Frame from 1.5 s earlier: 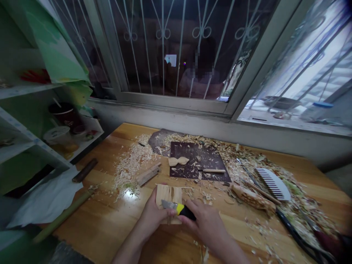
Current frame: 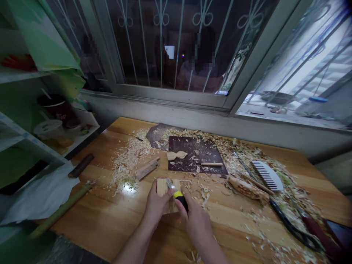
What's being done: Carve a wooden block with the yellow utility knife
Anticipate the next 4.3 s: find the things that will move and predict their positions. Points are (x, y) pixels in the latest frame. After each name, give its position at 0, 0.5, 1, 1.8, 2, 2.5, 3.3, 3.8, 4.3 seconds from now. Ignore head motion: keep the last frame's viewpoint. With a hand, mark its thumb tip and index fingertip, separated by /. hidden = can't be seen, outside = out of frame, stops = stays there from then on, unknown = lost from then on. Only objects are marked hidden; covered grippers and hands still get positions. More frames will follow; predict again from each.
pale wooden block: (168, 193) (172, 196) (172, 199) (167, 196) (165, 194) (163, 191) (162, 191) (161, 193) (162, 194)
yellow and black utility knife: (178, 196) (182, 196) (181, 205) (177, 200) (175, 197) (173, 193) (172, 199) stops
left hand: (174, 189)/(166, 180) (176, 191)/(168, 182) (177, 201)/(170, 184) (172, 195)/(164, 181) (171, 192)/(164, 181) (169, 186)/(160, 178) (168, 195)/(159, 179) stops
right hand: (178, 201)/(182, 202) (181, 201)/(185, 198) (182, 210)/(185, 209) (177, 205)/(179, 203) (175, 203)/(179, 198) (173, 198)/(174, 197) (172, 205)/(176, 200) (171, 204)/(174, 204) (172, 205)/(177, 201)

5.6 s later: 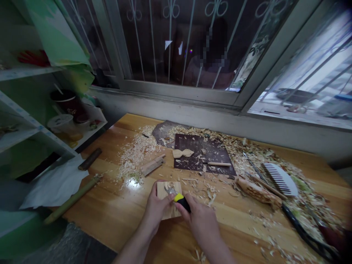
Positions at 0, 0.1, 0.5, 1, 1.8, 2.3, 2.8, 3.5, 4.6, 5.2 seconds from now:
pale wooden block: (169, 197) (169, 196) (170, 200) (168, 194) (165, 197) (164, 198) (166, 198) (156, 187) (198, 169) (185, 176)
yellow and black utility knife: (179, 198) (178, 196) (181, 201) (178, 194) (181, 200) (183, 200) (186, 193) (197, 191) hidden (220, 188)
left hand: (175, 192)/(166, 183) (174, 189)/(165, 182) (176, 198)/(168, 184) (174, 188)/(164, 180) (174, 202)/(163, 183) (173, 204)/(163, 184) (171, 207)/(166, 186) (158, 186)/(166, 188) (198, 176)/(195, 165) (204, 177)/(209, 180)
right hand: (178, 203)/(183, 199) (178, 202)/(183, 201) (181, 207)/(186, 207) (178, 200)/(181, 199) (181, 208)/(187, 205) (183, 205)/(190, 204) (188, 196)/(195, 195) (197, 196)/(200, 201) unknown

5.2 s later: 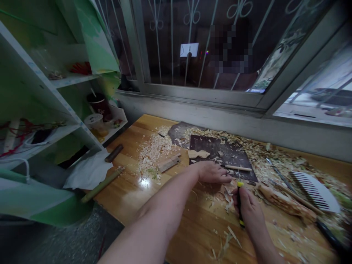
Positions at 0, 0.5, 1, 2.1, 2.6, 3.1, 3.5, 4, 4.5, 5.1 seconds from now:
pale wooden block: (203, 175) (191, 180) (189, 195) (189, 209) (190, 210) (188, 207) (193, 195) (195, 197) (197, 200) (196, 196)
yellow and black utility knife: (240, 191) (217, 193) (206, 198) (203, 205) (206, 208) (218, 198) (211, 198) (215, 201) (213, 212) (215, 210)
left hand: (222, 179)/(228, 182) (198, 178)/(205, 184) (196, 195)/(202, 198) (180, 194)/(195, 203) (181, 195)/(195, 201) (181, 194)/(197, 202) (199, 212)/(193, 187) (199, 213)/(192, 179) (198, 215)/(195, 183) (195, 211)/(194, 179)
right hand: (239, 188)/(235, 195) (218, 197)/(215, 195) (208, 203)/(208, 206) (201, 208)/(208, 210) (203, 212)/(210, 213) (217, 200)/(222, 205) (210, 200)/(213, 207) (213, 206)/(216, 212) (208, 218)/(214, 217) (214, 214)/(221, 216)

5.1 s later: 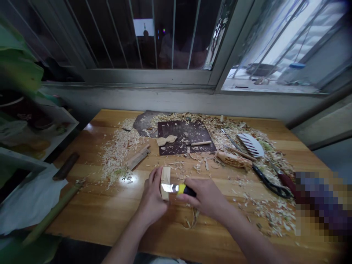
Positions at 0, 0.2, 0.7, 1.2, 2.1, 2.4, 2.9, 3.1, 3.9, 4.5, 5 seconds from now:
pale wooden block: (166, 183) (165, 181) (165, 187) (165, 186) (168, 182) (167, 184) (167, 185) (169, 187) (169, 192) (165, 188) (167, 198)
yellow and black utility knife: (182, 189) (180, 197) (193, 170) (179, 191) (184, 201) (191, 185) (189, 185) (182, 193) (194, 171) (183, 179) (187, 175)
left hand: (167, 196)/(162, 167) (169, 197)/(161, 167) (163, 202)/(162, 171) (167, 204)/(163, 172) (170, 199)/(163, 169) (168, 200)/(165, 169) (170, 204)/(165, 170) (172, 208)/(166, 172) (167, 213)/(167, 174) (165, 207)/(162, 172) (160, 218)/(178, 190)
right hand: (181, 194)/(188, 191) (177, 207)/(185, 200) (189, 176)/(196, 179) (178, 194)/(185, 191) (182, 205)/(190, 200) (187, 192)/(195, 193) (186, 191)/(193, 192) (179, 197)/(187, 196) (191, 176)/(195, 179) (181, 182)/(189, 184) (181, 186)/(180, 179)

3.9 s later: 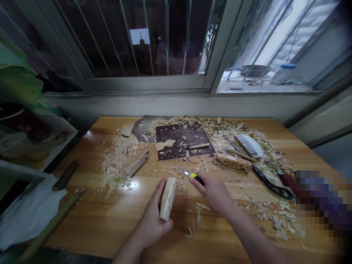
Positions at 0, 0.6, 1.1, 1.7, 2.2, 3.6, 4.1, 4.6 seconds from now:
pale wooden block: (168, 198) (164, 194) (166, 204) (173, 190) (163, 203) (176, 207) (176, 208) (172, 208)
yellow and black utility knife: (193, 176) (182, 184) (185, 180) (194, 189) hidden hidden hidden (225, 229)
left hand: (167, 221)/(165, 180) (164, 214)/(161, 178) (159, 226)/(177, 196) (160, 189)/(163, 184) (169, 210)/(169, 193) (181, 218)/(182, 194) (178, 219)/(183, 198) (167, 193)/(184, 200)
right hand: (190, 181)/(195, 184) (180, 188)/(188, 189) (180, 192)/(179, 184) (178, 195)/(184, 190) unknown

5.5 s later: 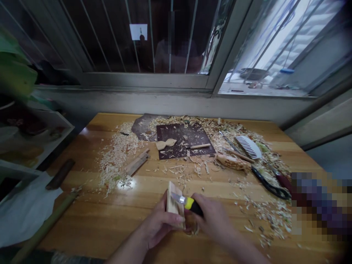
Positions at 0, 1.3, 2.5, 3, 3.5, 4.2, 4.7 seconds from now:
pale wooden block: (175, 205) (177, 207) (174, 193) (178, 196) (176, 190) (174, 192) (172, 188)
yellow and black utility knife: (189, 203) (191, 182) (192, 187) (203, 169) (192, 190) (206, 166) (213, 181)
left hand: (181, 221)/(181, 196) (180, 228)/(180, 189) (182, 214)/(170, 175) (180, 217)/(172, 177) (183, 211)/(172, 173) (166, 199)/(181, 180) (158, 175)/(178, 172)
right hand: (197, 212)/(192, 207) (196, 187)/(196, 185) (199, 190)/(199, 187) (206, 176)/(207, 174) (200, 193)/(199, 189) (208, 171)/(207, 169) (210, 184)/(209, 185)

